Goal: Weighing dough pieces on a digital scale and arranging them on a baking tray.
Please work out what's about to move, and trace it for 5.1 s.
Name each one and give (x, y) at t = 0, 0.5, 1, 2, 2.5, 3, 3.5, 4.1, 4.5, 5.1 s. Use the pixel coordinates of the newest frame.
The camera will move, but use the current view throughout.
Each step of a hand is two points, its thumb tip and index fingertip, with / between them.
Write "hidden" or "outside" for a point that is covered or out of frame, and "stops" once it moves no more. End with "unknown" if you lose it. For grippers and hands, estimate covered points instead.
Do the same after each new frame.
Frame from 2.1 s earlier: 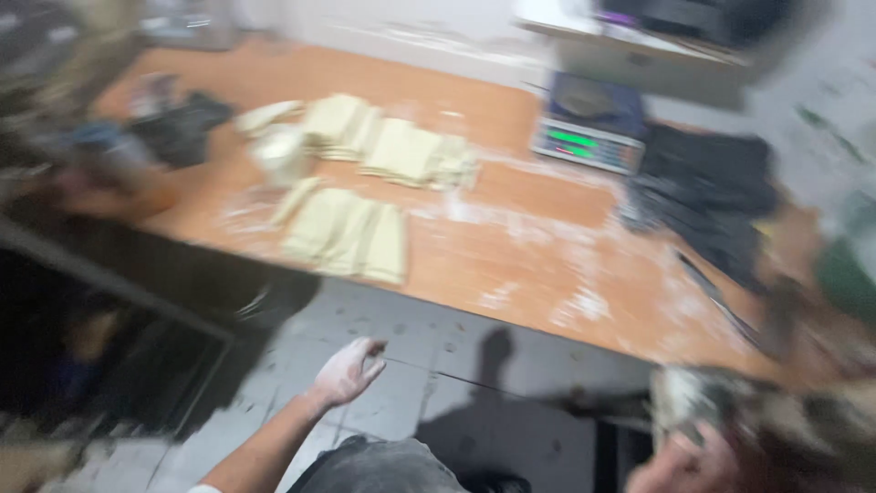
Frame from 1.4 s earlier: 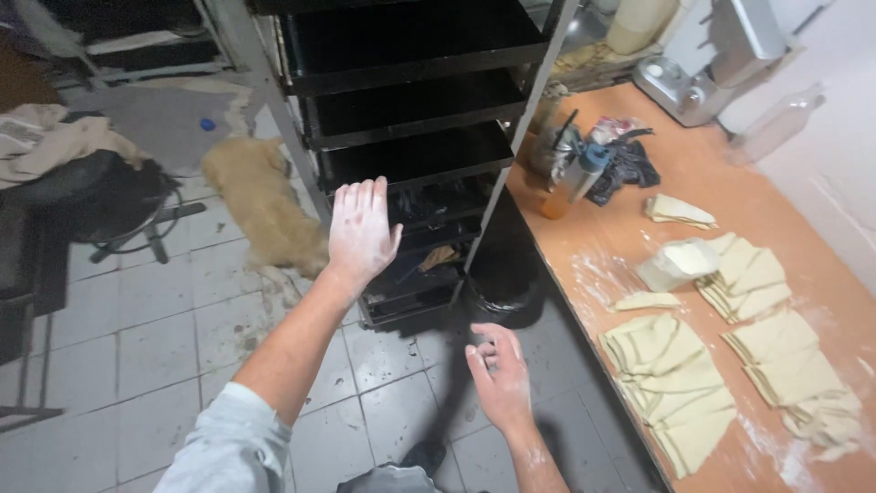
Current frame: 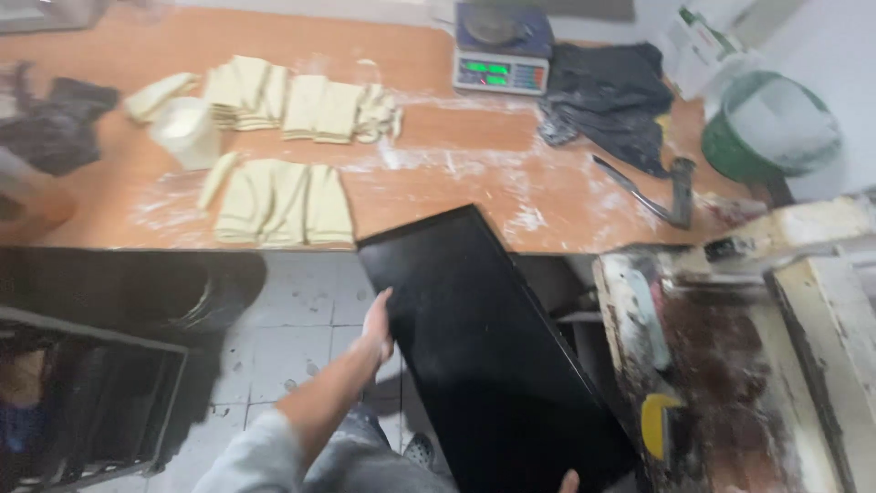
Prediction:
black baking tray: (495, 363) (512, 295) (527, 233) (477, 223) stops
left hand: (389, 290)/(408, 293) (456, 269)/(453, 264) (326, 191)/(325, 190) (157, 184)/(153, 166) (270, 204)/(277, 193) (374, 225)/(381, 224) (385, 238)/(388, 234) (327, 247)/(327, 247) (291, 260)/(293, 260) (131, 281)/(134, 279)

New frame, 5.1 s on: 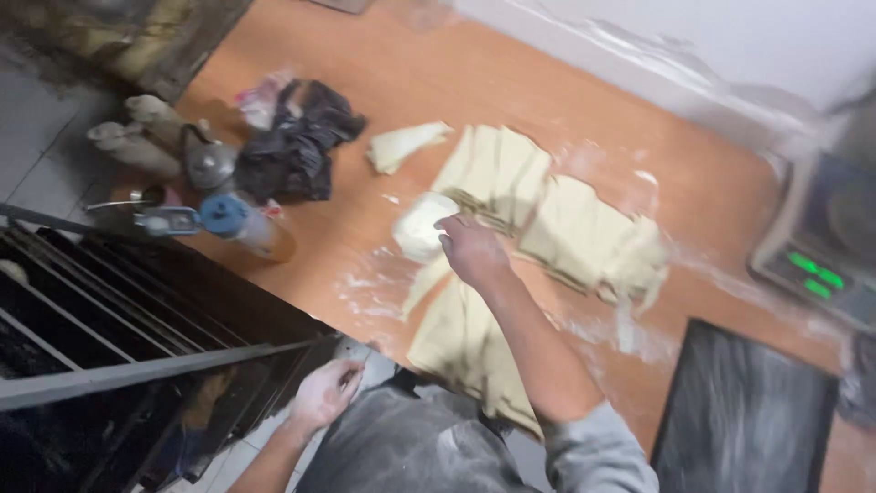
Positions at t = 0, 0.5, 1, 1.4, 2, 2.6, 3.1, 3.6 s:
left hand: (360, 378)/(359, 370) (306, 455)/(306, 453) (363, 424)/(357, 421) (374, 437)/(364, 433) (400, 422)/(388, 417) (418, 434)/(406, 423) (366, 481)/(355, 471) (368, 440)/(361, 429)
right hand: (444, 240)/(444, 229) (496, 229)/(492, 216) outside outside outside (810, 459)/(800, 466) (743, 404)/(753, 391) (628, 477)/(641, 467)

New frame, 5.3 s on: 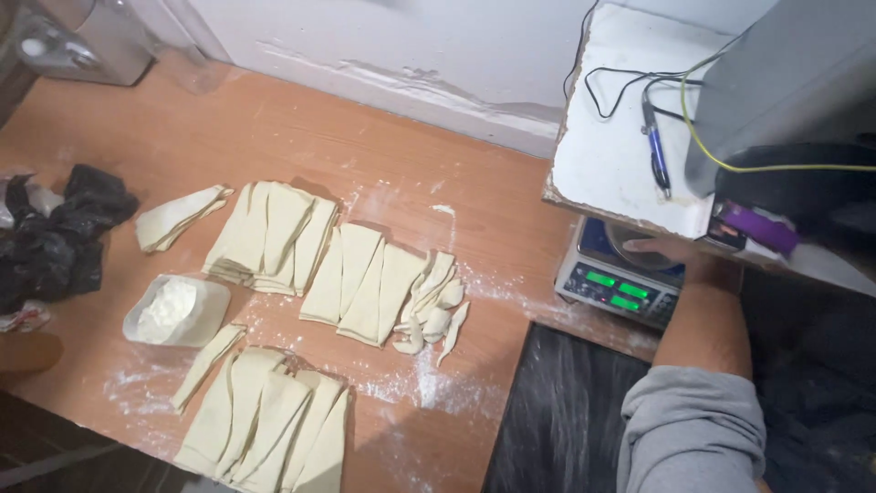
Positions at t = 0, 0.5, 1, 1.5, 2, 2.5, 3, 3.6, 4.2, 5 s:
small round digital scale: (646, 246) (572, 298) (399, 441) (384, 432) stops
right hand: (618, 234)/(638, 197) (566, 305)/(604, 276) (409, 442)/(440, 437) outside/(402, 490) outside/(386, 489) outside outside/(395, 486) outside/(392, 482) outside/(379, 481) outside/(354, 478)

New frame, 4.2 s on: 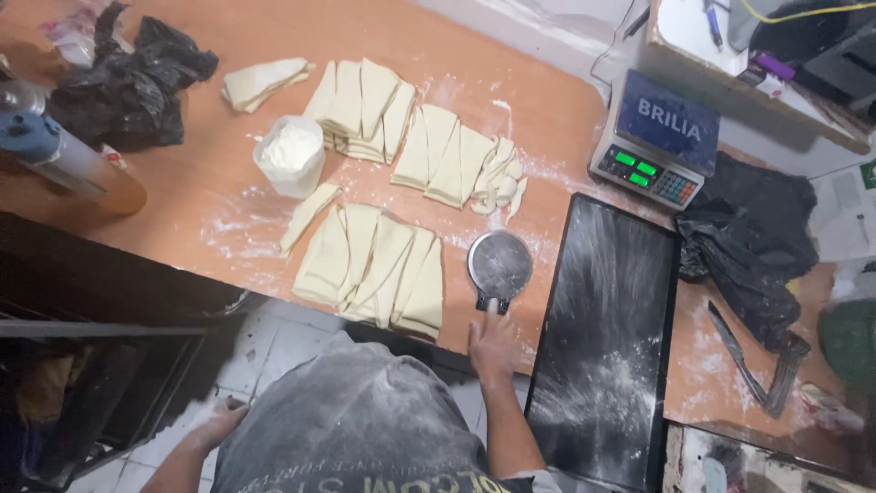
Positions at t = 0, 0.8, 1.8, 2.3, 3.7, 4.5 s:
triangular dough piece: (424, 289) (424, 289) (412, 294) (410, 282) (485, 267) (485, 267)
left hand: (254, 400)/(251, 401) (257, 389)/(252, 389) (411, 358)/(406, 350) (415, 280)/(406, 288) (435, 291)/(427, 288) (475, 329)/(466, 331)
right hand: (472, 323)/(497, 299) (455, 322)/(477, 298) (418, 327)/(418, 314) (428, 309)/(430, 298) (523, 236)/(532, 240) (482, 327)/(481, 321)

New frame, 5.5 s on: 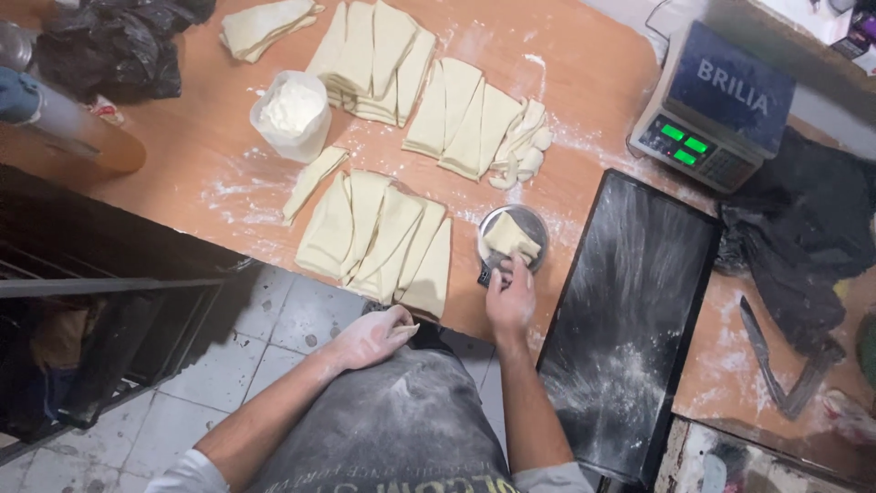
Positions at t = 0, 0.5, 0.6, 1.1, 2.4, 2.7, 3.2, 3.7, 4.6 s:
thin dough scrap: (405, 329) (406, 337) (397, 340) (378, 333) (438, 318) (447, 312) (461, 303) stops
left hand: (413, 331)/(406, 324) (418, 344)/(411, 337) (408, 345)/(401, 339) (391, 333)/(384, 328) (454, 316)/(451, 313) (466, 304)/(471, 295) (495, 233)/(492, 226) (468, 239)/(469, 228) (503, 242)/(507, 224)
right hand: (496, 268)/(513, 247) (473, 250)/(477, 247) (471, 244)/(479, 247) (435, 294)/(433, 278) (464, 321)/(462, 310) (521, 255)/(518, 248) (517, 246)/(516, 230) (578, 260)/(577, 238) (568, 263)/(570, 251)

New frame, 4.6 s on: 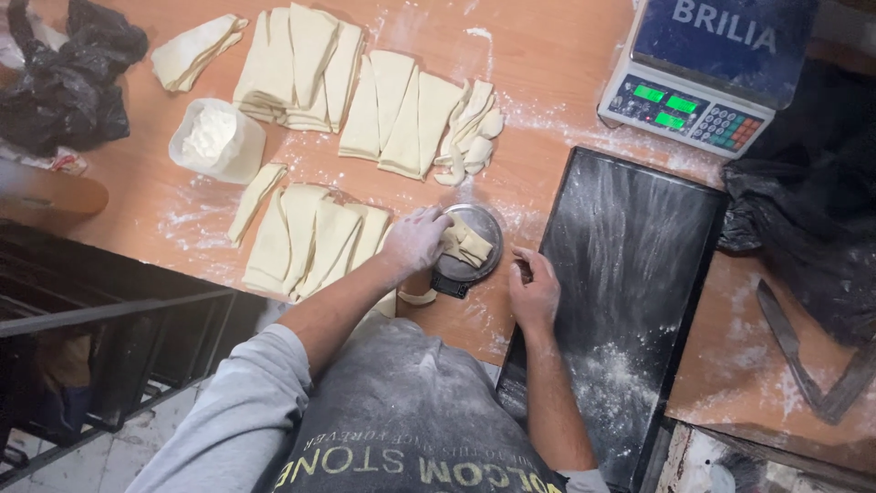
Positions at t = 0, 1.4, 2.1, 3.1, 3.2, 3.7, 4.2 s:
triangular dough piece: (463, 241) (465, 247) (484, 270) (586, 191) (579, 183) (591, 180) (591, 180)
triangular dough piece: (379, 304) (379, 304) (379, 304) hidden hidden (388, 258) (344, 281)
left hand: (443, 246)/(449, 225) (447, 257)/(456, 238) (461, 252)/(461, 237) (603, 167)/(610, 152) (591, 166)/(597, 145) (310, 238)/(305, 229) (334, 300)/(339, 290)
right hand: (514, 265)/(517, 250) (477, 270)/(485, 249) (516, 283)/(521, 278) (596, 198)/(613, 191) (593, 198)/(603, 191) (387, 309)/(390, 290) (369, 272)/(376, 273)

